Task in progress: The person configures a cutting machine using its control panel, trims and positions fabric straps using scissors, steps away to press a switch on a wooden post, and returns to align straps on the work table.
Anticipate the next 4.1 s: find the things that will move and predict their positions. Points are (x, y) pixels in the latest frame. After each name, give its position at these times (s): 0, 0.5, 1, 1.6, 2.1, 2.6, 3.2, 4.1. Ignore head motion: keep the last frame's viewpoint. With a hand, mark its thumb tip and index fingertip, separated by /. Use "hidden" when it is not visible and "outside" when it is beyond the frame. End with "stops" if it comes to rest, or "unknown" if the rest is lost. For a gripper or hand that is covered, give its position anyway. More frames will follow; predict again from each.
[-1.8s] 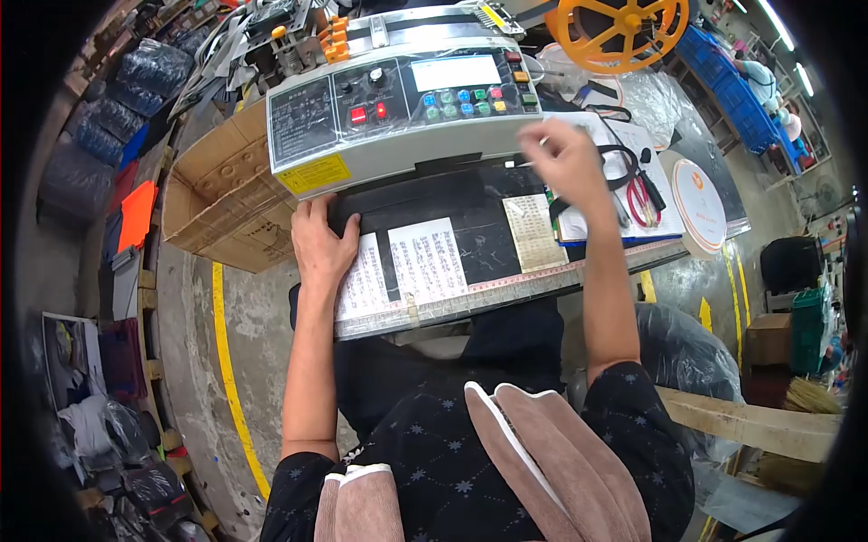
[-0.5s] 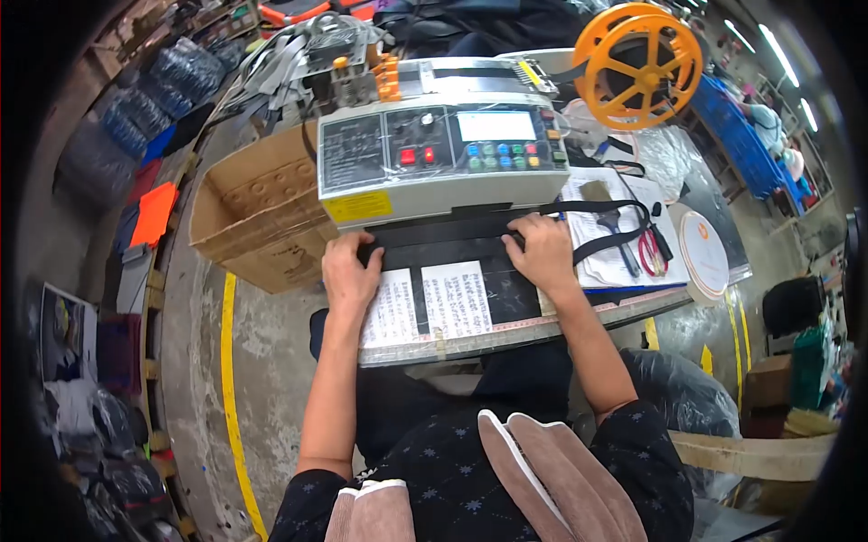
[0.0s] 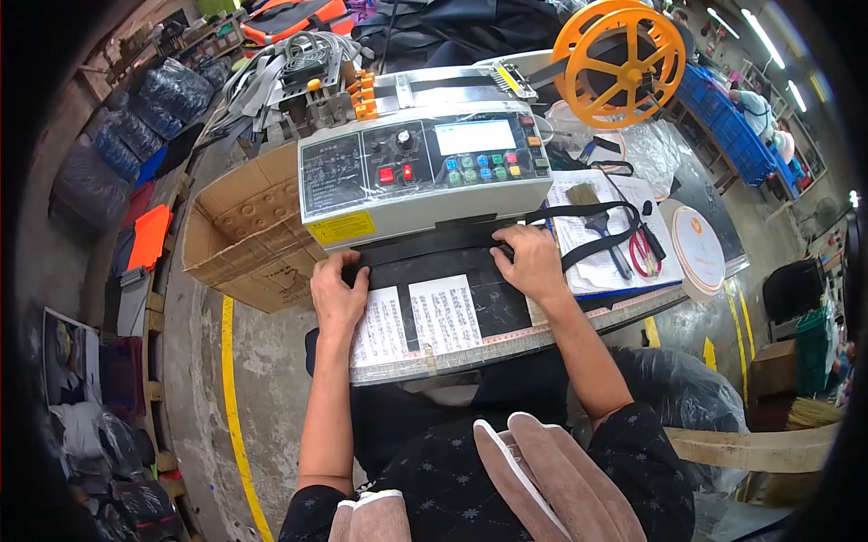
black fabric strap piece: (427, 243) (431, 247) (440, 245) (432, 246) (445, 250) (445, 250) (445, 250) hidden
left hand: (364, 271)/(355, 258) (363, 271)/(352, 255) (364, 270)/(356, 255) (366, 270)/(360, 256) (443, 297)/(433, 253) (461, 296)/(446, 255) (460, 301)/(442, 261) (816, 315)/(819, 311)
right hand: (495, 251)/(499, 240) (499, 243)/(504, 234) (531, 228)/(527, 221) (502, 245)/(503, 236) (557, 264)/(557, 257) (568, 318)/(570, 306) (668, 282)/(671, 264) (766, 437)/(756, 434)

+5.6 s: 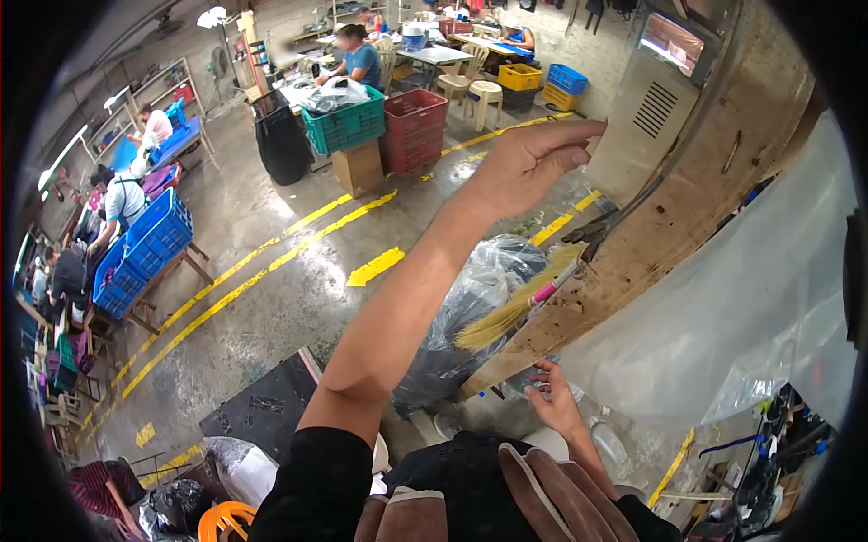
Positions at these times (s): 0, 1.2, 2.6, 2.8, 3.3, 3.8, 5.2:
left hand: (584, 156)/(600, 127) (597, 124)/(593, 158) outside stops
right hand: (526, 391)/(538, 364) (530, 382)/(531, 367) (512, 522)/(503, 519) (509, 522)/(501, 514) (509, 521)/(498, 512) (510, 524)/(499, 512) outside/(507, 540)

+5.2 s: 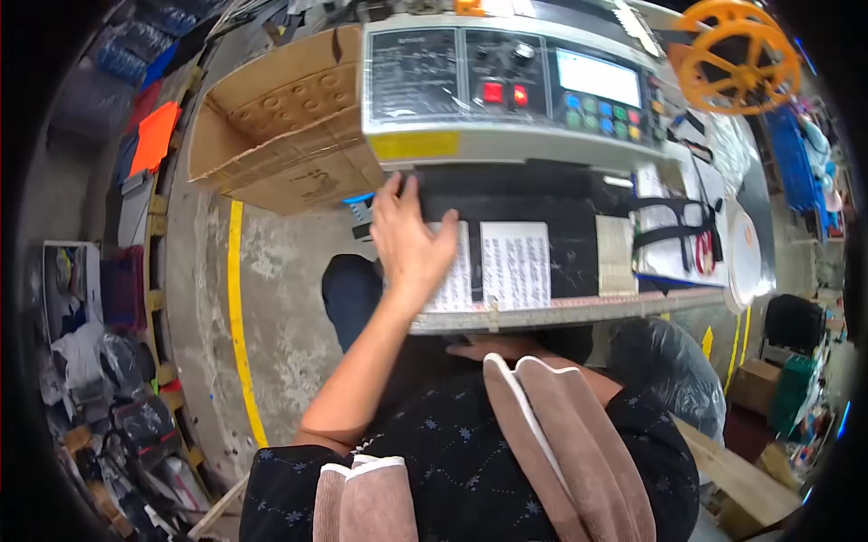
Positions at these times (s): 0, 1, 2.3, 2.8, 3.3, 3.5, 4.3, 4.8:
black fabric strap piece: (499, 182) (530, 177) (538, 176) (542, 180) (529, 180) stops
left hand: (447, 216)/(408, 178) (447, 221)/(424, 186) stops
right hand: (452, 353)/(461, 338) (418, 218)/(430, 208) (445, 195)/(451, 189) (450, 193)/(455, 184) (447, 198)/(452, 193) stops

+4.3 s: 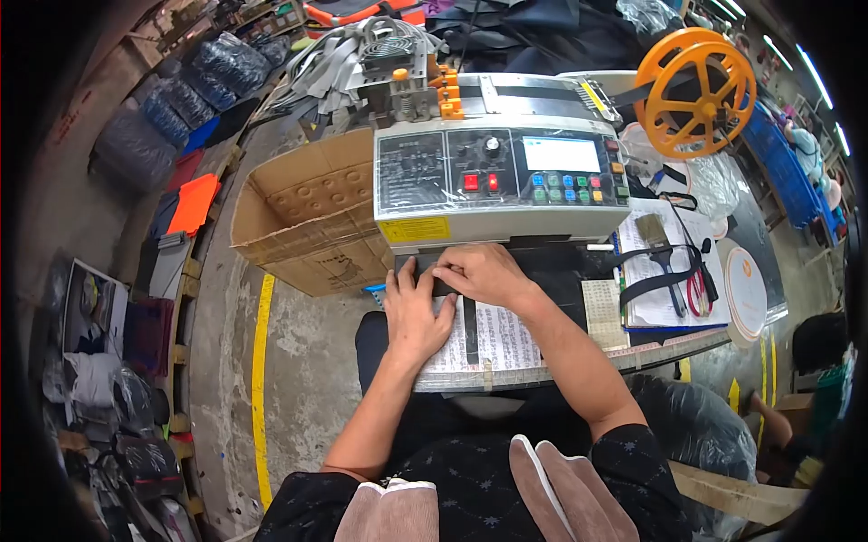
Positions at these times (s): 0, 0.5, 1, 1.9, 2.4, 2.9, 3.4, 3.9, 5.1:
black fabric strap piece: (513, 257) (512, 257) (518, 255) (518, 253) (519, 259) (503, 264) (499, 264) (494, 274) (493, 260)
left hand: (449, 300)/(432, 265) (450, 301)/(431, 267) (450, 301)/(430, 268) (450, 301)/(432, 267) (448, 299)/(429, 267) (448, 298)/(428, 265) (440, 283)/(420, 259) (435, 286)/(417, 261) (412, 274)/(412, 257)
right hand: (439, 274)/(446, 271) (438, 272)/(446, 268) (439, 273)/(445, 268) (440, 273)/(448, 271) (441, 274)/(447, 270) (570, 270)/(577, 254) (561, 256)/(575, 246) (554, 273)/(568, 250) (569, 269)/(567, 251)

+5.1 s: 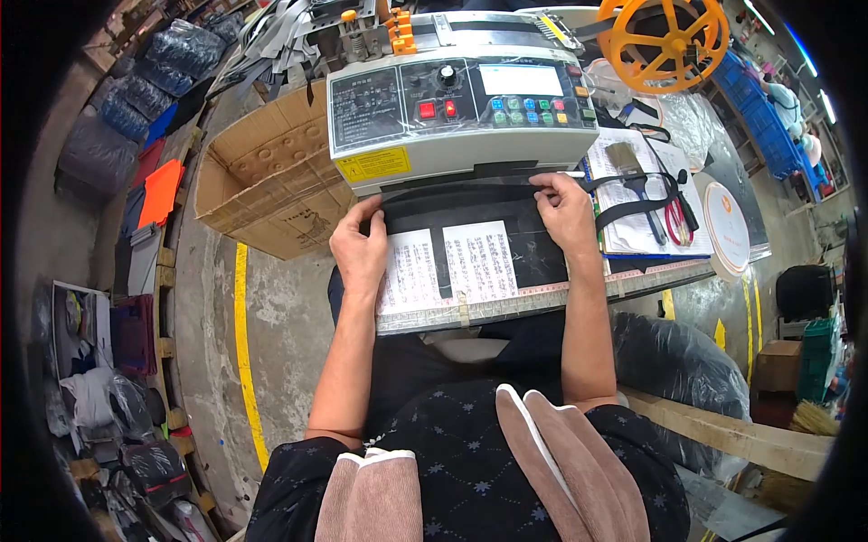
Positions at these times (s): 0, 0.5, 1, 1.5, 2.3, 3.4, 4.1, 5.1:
black fabric strap piece: (458, 190) (457, 205) (457, 205) (460, 212) (459, 192) (455, 194) (456, 190) (462, 191)
left hand: (376, 213)/(374, 196) (378, 222)/(374, 201) (386, 219)/(380, 208) (390, 218)/(383, 211) (383, 217)/(379, 218) (386, 217)/(376, 208) stops
right hand: (539, 196)/(535, 177) (536, 196)/(537, 177) (534, 196)/(539, 183) (533, 195)/(539, 182) (534, 192)/(541, 187) (530, 197)/(537, 193) (529, 196)/(536, 191) (784, 467)/(760, 459)

